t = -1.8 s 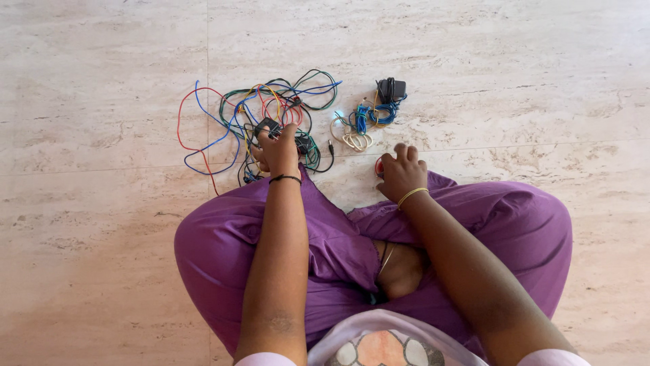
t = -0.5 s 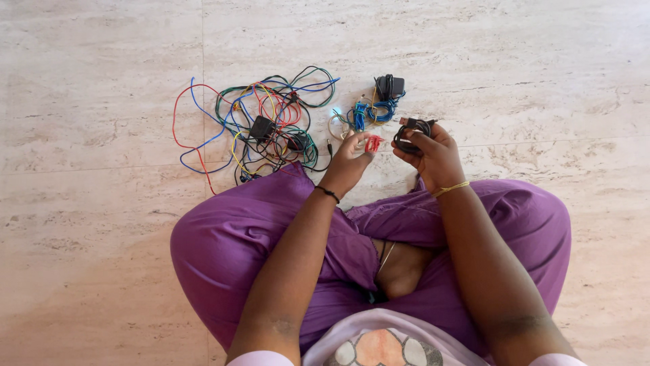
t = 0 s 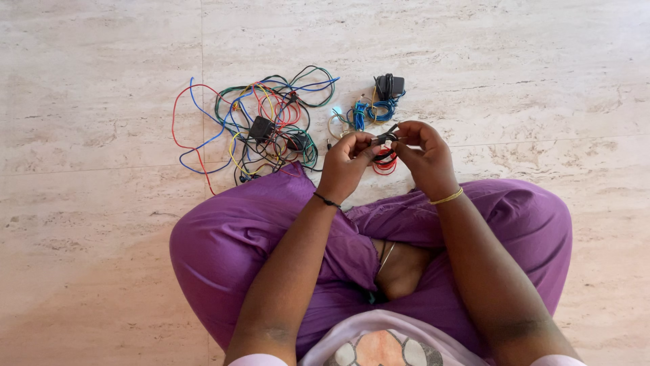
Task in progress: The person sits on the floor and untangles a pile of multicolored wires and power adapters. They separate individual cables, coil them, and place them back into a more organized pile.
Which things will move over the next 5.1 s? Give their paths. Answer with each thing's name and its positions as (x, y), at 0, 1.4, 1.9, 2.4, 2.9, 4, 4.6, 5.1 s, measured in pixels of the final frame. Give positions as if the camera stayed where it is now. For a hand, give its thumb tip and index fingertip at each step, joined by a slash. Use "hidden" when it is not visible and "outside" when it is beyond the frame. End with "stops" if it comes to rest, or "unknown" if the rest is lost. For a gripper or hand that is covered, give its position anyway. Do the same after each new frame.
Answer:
black USB cable: (384, 142) (373, 152) (379, 152) (375, 147) (374, 140) (345, 137) (365, 133) (377, 133)
left hand: (376, 148)/(375, 143) (390, 159)/(378, 132) (399, 163)/(377, 130) (365, 142)/(358, 122) (368, 146)/(369, 132) (335, 135)/(340, 129) (344, 141)/(356, 121) (372, 142)/(365, 130)
right hand: (395, 144)/(400, 124) (399, 158)/(393, 150) (405, 148)/(400, 131) (413, 136)/(412, 128) (421, 132)/(419, 119) (381, 158)/(373, 153) (383, 158)/(374, 156) (406, 137)/(399, 132)

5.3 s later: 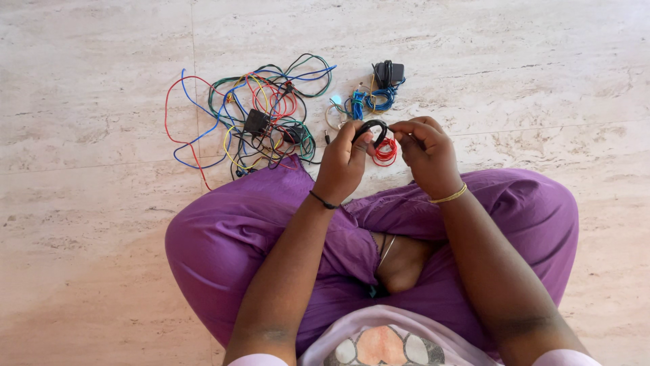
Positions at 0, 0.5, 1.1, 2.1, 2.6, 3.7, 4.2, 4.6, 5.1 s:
black USB cable: (371, 131) (374, 142) (367, 143) (382, 153) (372, 138) (365, 156) (372, 147) (389, 162) (376, 137)
left hand: (370, 135)/(370, 131) (381, 143)/(380, 147) (384, 146)/(378, 136) (371, 151)/(378, 130) (377, 136)/(378, 136) (356, 138)/(359, 144) (362, 128)/(361, 134) (389, 171)/(387, 168) (363, 135)/(367, 141)
right hand: (399, 135)/(394, 129) (397, 143)/(392, 135) (390, 147)/(388, 140) (392, 159)/(392, 157) (391, 145)/(389, 145) (376, 155)/(377, 148) (415, 128)/(412, 116) (417, 134)/(415, 127) (442, 123)/(435, 108)

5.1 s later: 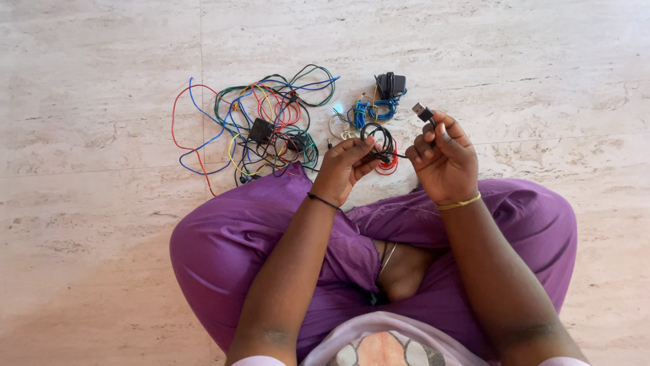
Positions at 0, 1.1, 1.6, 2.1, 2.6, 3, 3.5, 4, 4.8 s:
black USB cable: (379, 142) (374, 143) (369, 150) (383, 155) (378, 155) (382, 137) (376, 147) (366, 143) (397, 147)
left hand: (366, 141)/(370, 147) (374, 142)/(371, 151) (361, 135)/(365, 138) (390, 164)/(383, 152) (391, 174)/(377, 153) (331, 127)/(341, 135) (356, 130)/(362, 128) (327, 128)/(335, 129) (364, 134)/(353, 138)
right hand: (443, 129)/(437, 115) (379, 165)/(376, 156) (384, 160)/(384, 146) (401, 147)/(401, 140) (397, 153)/(396, 146) (419, 137)/(425, 133) (400, 148)/(400, 121) (392, 153)/(395, 140) (438, 136)/(438, 132)

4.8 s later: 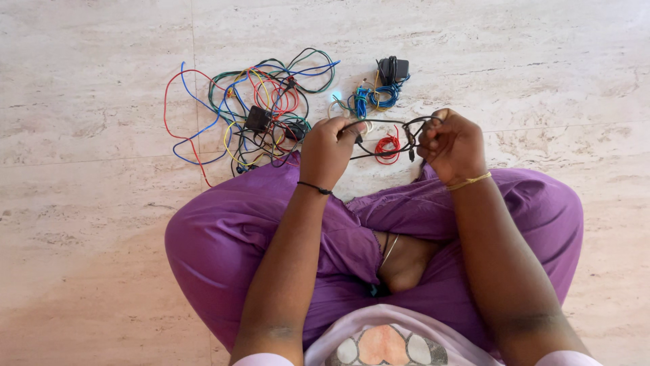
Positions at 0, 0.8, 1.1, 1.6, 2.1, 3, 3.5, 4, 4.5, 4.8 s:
black USB cable: (398, 137) (391, 146) (377, 108) (397, 113) (382, 141) (383, 143) (369, 147) (368, 149) (379, 146) (386, 143)
left hand: (365, 124)/(354, 127) (351, 112)/(367, 119) (338, 109)/(349, 120) (371, 138)/(377, 153) (379, 140)/(372, 130) (377, 135)/(363, 134) (356, 127)/(350, 131) (358, 127)/(356, 131) (371, 135)/(370, 137) (365, 130)/(364, 135)
right hand: (440, 126)/(441, 122) (403, 128)/(408, 114) (396, 137)/(388, 125) (435, 112)/(428, 96) (404, 128)/(399, 116) (400, 127)/(398, 123) (387, 138)/(384, 135) (376, 149)/(374, 150) (378, 147)/(379, 128) (423, 118)/(405, 104)

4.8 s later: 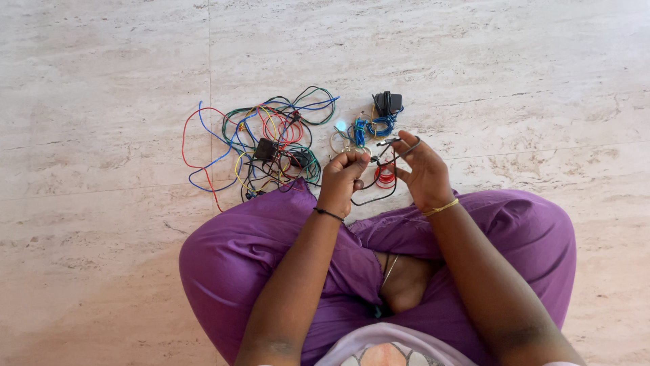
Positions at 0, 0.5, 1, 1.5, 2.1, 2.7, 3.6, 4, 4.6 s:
black USB cable: (386, 168) (375, 172) (370, 173) (371, 167) (369, 171) (373, 164) (384, 164) (383, 159) (387, 156)
left hand: (366, 157)/(365, 161) (359, 157)/(352, 161) (352, 152)/(356, 153) (359, 157)/(357, 158) (359, 156)/(358, 156) (361, 155)/(363, 155) (371, 163)/(370, 161) (373, 167)/(371, 164) (379, 167)/(375, 164)
right hand: (419, 145)/(402, 133) (440, 141)/(443, 135) (408, 156)/(398, 140) (399, 159)/(396, 147) (395, 164)/(386, 147) (385, 172)/(375, 153) (401, 163)/(386, 153) (388, 160)/(387, 164) (391, 162)/(394, 158)

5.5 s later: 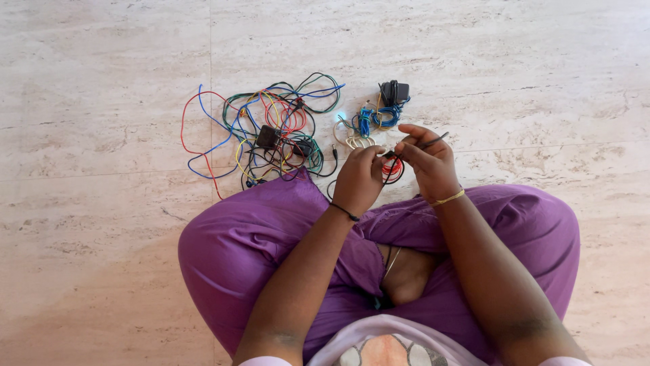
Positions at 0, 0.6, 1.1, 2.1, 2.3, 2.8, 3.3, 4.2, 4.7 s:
black USB cable: (393, 156) (377, 157) (390, 154) (358, 150) (341, 142) (380, 144) (352, 205) (396, 167) (381, 164)
left hand: (382, 158)/(381, 150) (358, 146)/(361, 145) (377, 153)/(381, 144) (268, 128)/(267, 125) (322, 124)/(324, 123) (351, 133)/(344, 132) (297, 121)/(284, 117) (379, 156)/(383, 146) (368, 153)/(367, 141)
right hand: (403, 144)/(401, 127) (410, 147)/(394, 161) (393, 156)/(402, 161) (450, 144)/(446, 139) (396, 149)/(397, 138) (395, 157)/(392, 153) (411, 190)/(414, 163) (399, 158)/(389, 149) (392, 167)/(384, 154)

